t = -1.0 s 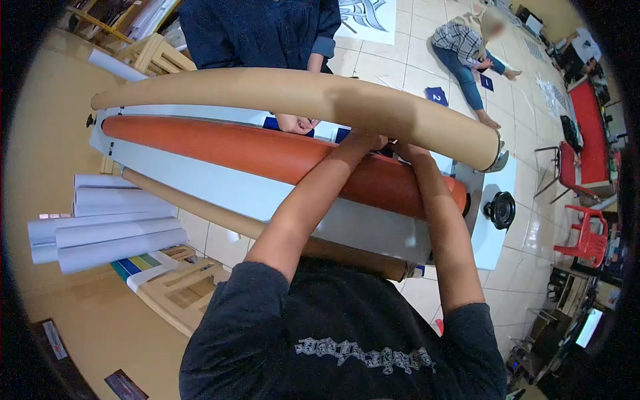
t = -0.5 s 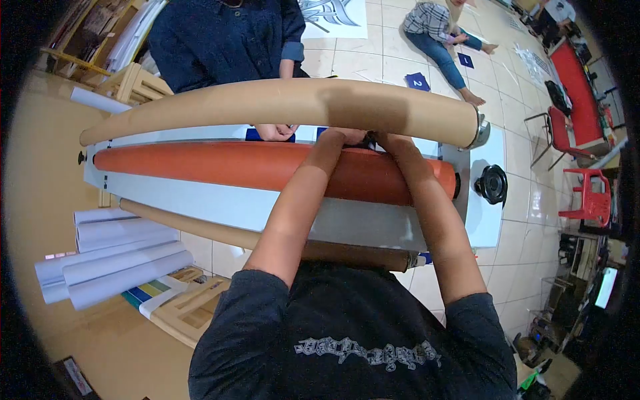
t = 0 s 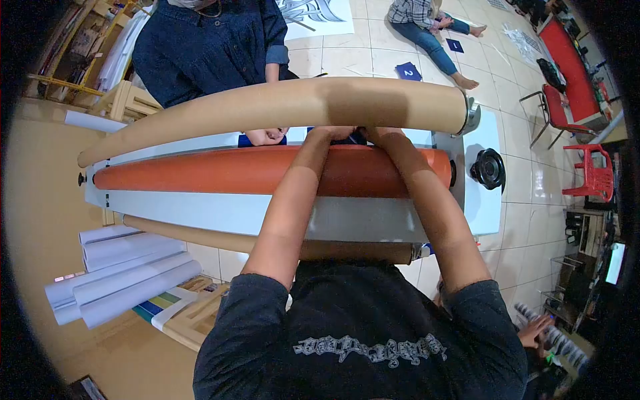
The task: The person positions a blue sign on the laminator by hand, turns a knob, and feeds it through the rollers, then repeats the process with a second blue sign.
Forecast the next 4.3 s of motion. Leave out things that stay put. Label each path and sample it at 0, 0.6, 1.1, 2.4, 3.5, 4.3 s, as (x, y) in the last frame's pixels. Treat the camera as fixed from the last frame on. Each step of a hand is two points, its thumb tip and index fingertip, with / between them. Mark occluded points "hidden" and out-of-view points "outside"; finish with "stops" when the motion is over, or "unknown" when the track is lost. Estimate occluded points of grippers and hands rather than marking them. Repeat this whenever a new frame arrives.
left hand: (361, 121)/(360, 109) (365, 122)/(362, 111) (359, 123)/(356, 112) (357, 145)/(352, 142) (355, 115)/(353, 102) (346, 152)/(337, 144)
right hand: (356, 116)/(359, 101) (358, 130)/(357, 111) (360, 125)/(359, 105) (363, 146)/(368, 145) stops

